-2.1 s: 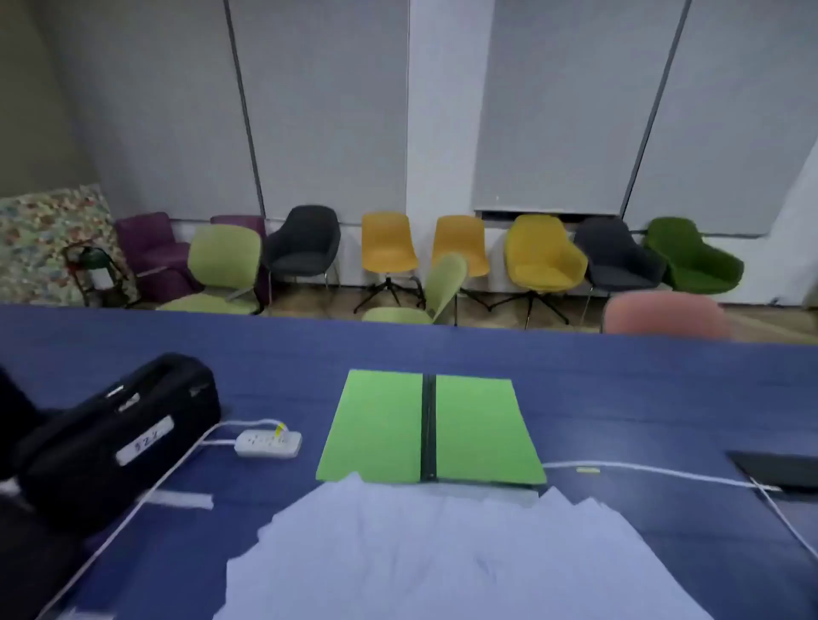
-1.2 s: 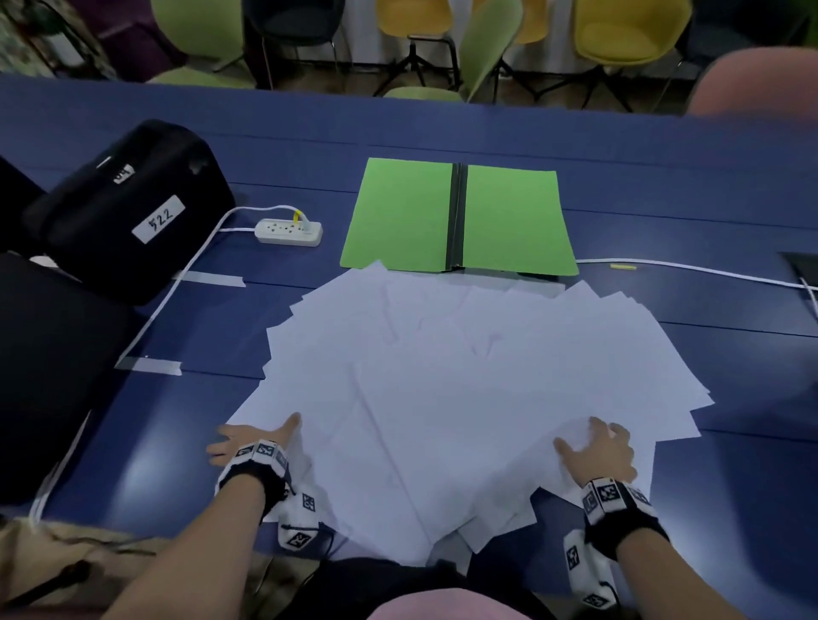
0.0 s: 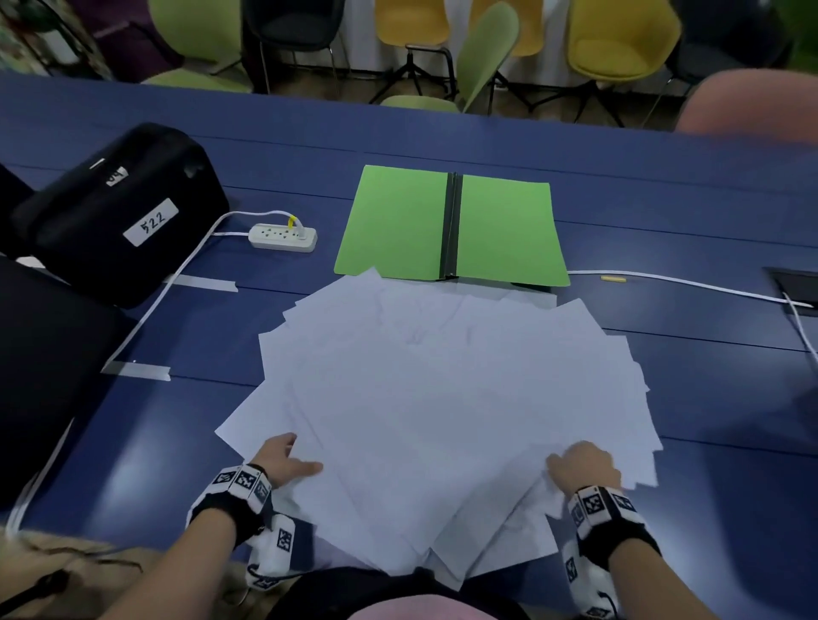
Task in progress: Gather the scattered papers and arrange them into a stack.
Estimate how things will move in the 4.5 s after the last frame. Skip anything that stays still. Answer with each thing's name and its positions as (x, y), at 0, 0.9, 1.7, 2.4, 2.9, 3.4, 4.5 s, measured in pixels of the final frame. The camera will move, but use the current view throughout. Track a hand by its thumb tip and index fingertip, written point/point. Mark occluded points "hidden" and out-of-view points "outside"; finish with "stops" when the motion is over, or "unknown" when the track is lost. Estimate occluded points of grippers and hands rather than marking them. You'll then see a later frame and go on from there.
pile of white paper sheets: (447, 409) (423, 414) (415, 413) (413, 417) (413, 411) (417, 416) (422, 411)
left hand: (323, 464)/(297, 449) (297, 456)/(292, 442) (327, 435)/(290, 442) (337, 450)/(312, 448) (297, 445)/(268, 444) (333, 431)/(301, 432) (357, 419)/(316, 426)
right hand: (556, 459)/(568, 466) (562, 437)/(573, 407) (496, 445)/(520, 444) (549, 424)/(581, 415) (566, 430)/(562, 422) (499, 431)/(521, 426) (520, 452)/(543, 445)

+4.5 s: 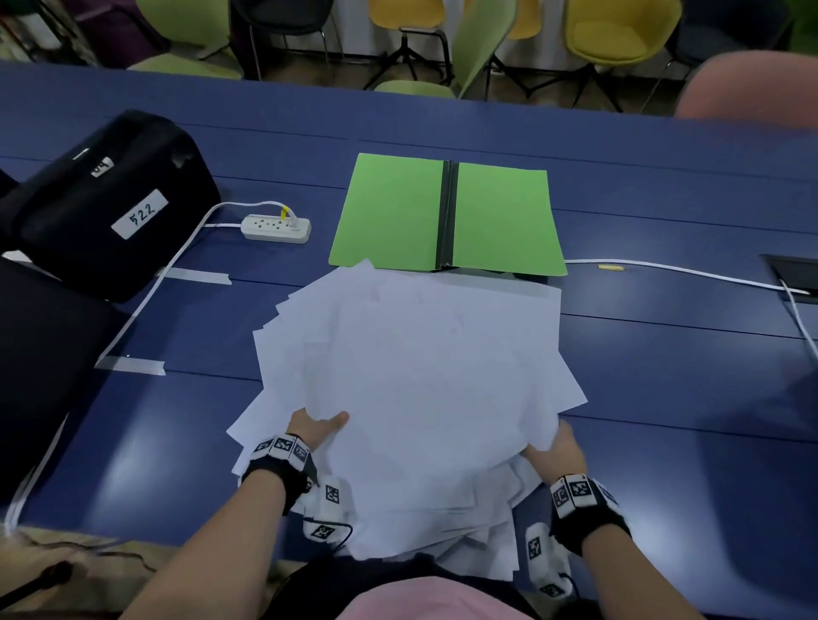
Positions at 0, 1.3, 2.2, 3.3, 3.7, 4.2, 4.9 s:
left hand: (354, 411)/(313, 418) (305, 423)/(295, 423) (278, 439)/(268, 447) (323, 392)/(314, 413) (341, 421)/(330, 417) (334, 424)/(309, 416) (317, 411)/(310, 418)
right hand: (517, 442)/(540, 435) (516, 437)/(520, 436) (530, 461)/(544, 453) (502, 470)/(506, 451) (556, 392)/(563, 414) (552, 381)/(548, 377) (498, 416)/(517, 405)

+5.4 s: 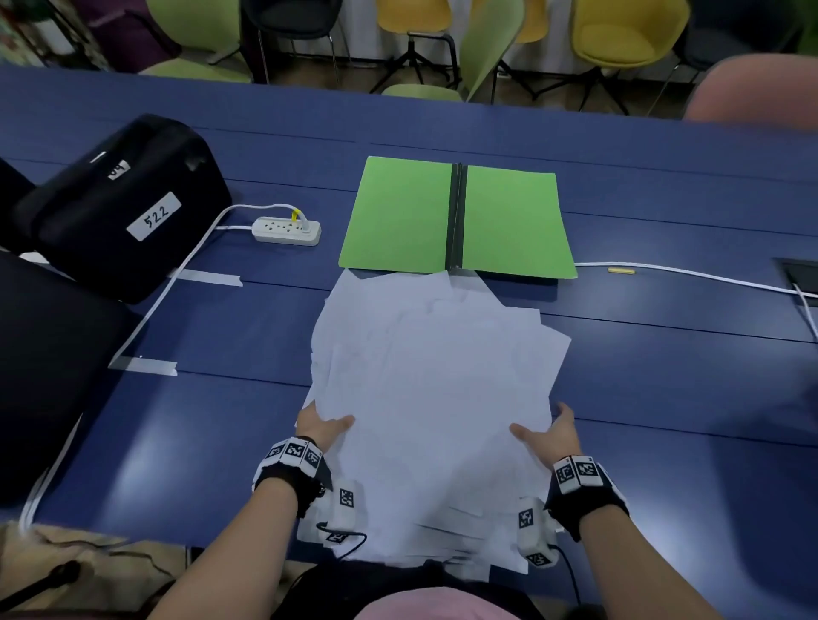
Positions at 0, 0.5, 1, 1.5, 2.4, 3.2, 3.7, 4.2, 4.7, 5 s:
pile of white paper sheets: (435, 412) (444, 417) (451, 416) (453, 416) (459, 416) (449, 377) (449, 414) (461, 416) (479, 415) (477, 417)
left hand: (352, 419)/(335, 407) (391, 407)/(370, 407) (359, 402)/(313, 403) (332, 423)/(324, 417) (356, 411)/(340, 409) (369, 335)/(358, 327) (364, 389)/(361, 397) (349, 380)/(313, 383) (377, 384)/(367, 374) (383, 386)/(377, 386)
right hand: (513, 425)/(556, 404) (496, 440)/(525, 439) (524, 434)/(550, 429) (533, 442)/(552, 443) (541, 448)/(558, 448) (539, 445)/(582, 413) (521, 446)/(538, 439) (541, 451)/(546, 441) (567, 463)/(572, 453) (561, 462)/(566, 453)

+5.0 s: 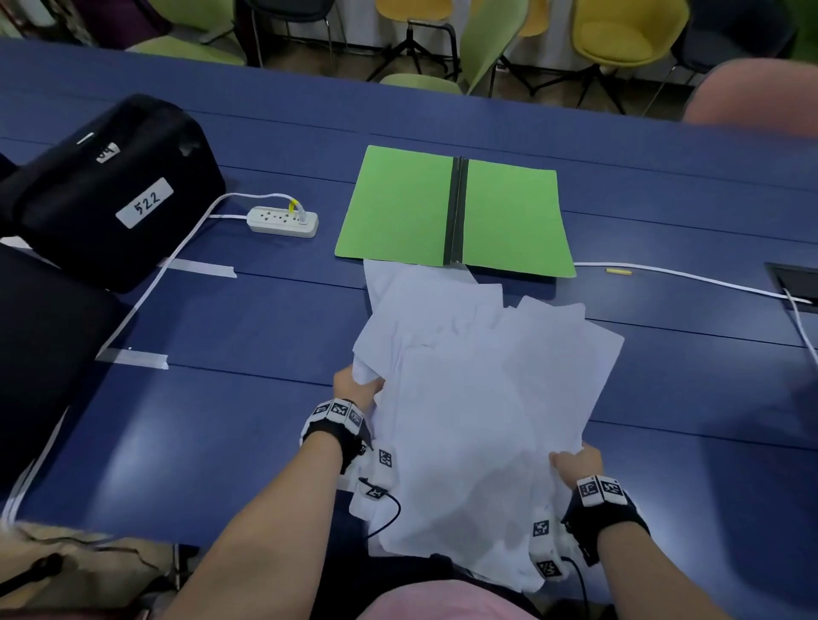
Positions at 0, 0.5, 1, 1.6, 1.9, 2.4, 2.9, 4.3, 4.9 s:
pile of white paper sheets: (476, 415) (453, 414) (464, 420) (449, 413) (449, 416) (475, 401) (451, 405) (432, 424) (442, 324)
left hand: (381, 384)/(376, 383) (355, 400)/(339, 396) (282, 309)/(274, 302) (371, 401)/(358, 394) (375, 372)/(361, 379) (347, 388)/(339, 373) (334, 411)/(289, 394) (367, 429)/(360, 412) (368, 347)/(349, 325)
right hand: (558, 461)/(563, 452) (555, 458)/(557, 448) (551, 453)/(560, 451) (527, 407)/(529, 431) (500, 442)/(518, 439) (547, 443)/(581, 445) (535, 442)/(557, 438) (479, 456)/(485, 435) (514, 386)/(528, 366)

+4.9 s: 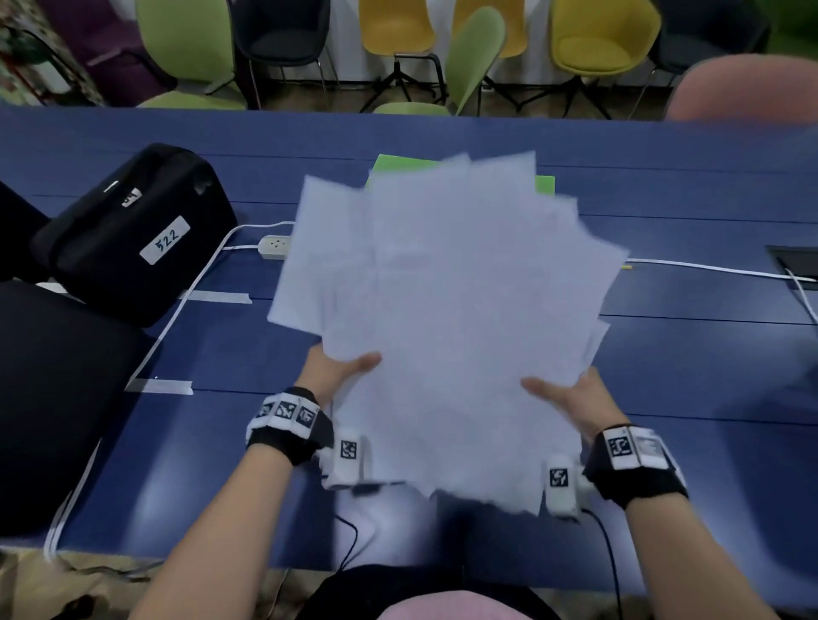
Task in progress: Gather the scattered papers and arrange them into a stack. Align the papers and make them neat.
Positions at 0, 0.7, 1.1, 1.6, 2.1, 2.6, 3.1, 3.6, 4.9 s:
pile of white paper sheets: (450, 326) (478, 247) (458, 296) (461, 293) (463, 276) (451, 285) (464, 286) (470, 309) (462, 310)
left hand: (382, 354)/(362, 335) (386, 310)/(363, 302) (384, 331)/(373, 324) (408, 336)/(388, 322) (428, 281)/(395, 274) (392, 250)/(379, 244) (387, 229)/(392, 253) (427, 273)/(437, 267) (415, 228)/(395, 265)
right hand: (525, 380)/(536, 359) (536, 320)/(550, 321) (531, 336)/(541, 320) (530, 328)/(540, 302) (516, 288)/(527, 289) (514, 307)/(518, 283) (513, 310)/(519, 283) (510, 293)/(516, 286) (520, 276)/(521, 288)

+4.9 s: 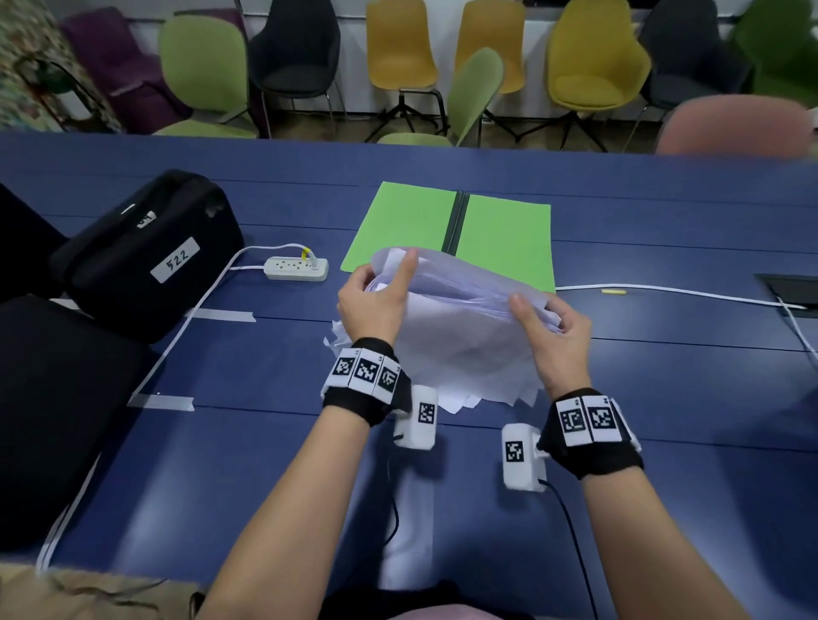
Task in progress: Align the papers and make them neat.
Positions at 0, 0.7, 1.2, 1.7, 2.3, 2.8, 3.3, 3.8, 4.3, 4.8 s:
pile of white paper sheets: (458, 330) (449, 329) (454, 337) (475, 340) (475, 332) (459, 348) (464, 353) (465, 360) (425, 348) (380, 423)
left hand: (414, 253)/(394, 287) (424, 284)/(404, 285) (412, 300)/(406, 293) (354, 354)/(356, 351) (394, 357)/(383, 329) (410, 368)/(378, 315) (446, 320)/(417, 284) (443, 329)/(456, 332) (333, 290)/(328, 277) (286, 413)/(288, 439)
right hand: (513, 298)/(514, 310) (472, 350)/(491, 280) (504, 316)/(515, 333) (547, 320)/(551, 311) (551, 316)/(552, 311) (510, 359)/(513, 335) (502, 364)/(508, 339) (507, 363)/(517, 361) (575, 377)/(561, 385) (630, 343)/(634, 359)

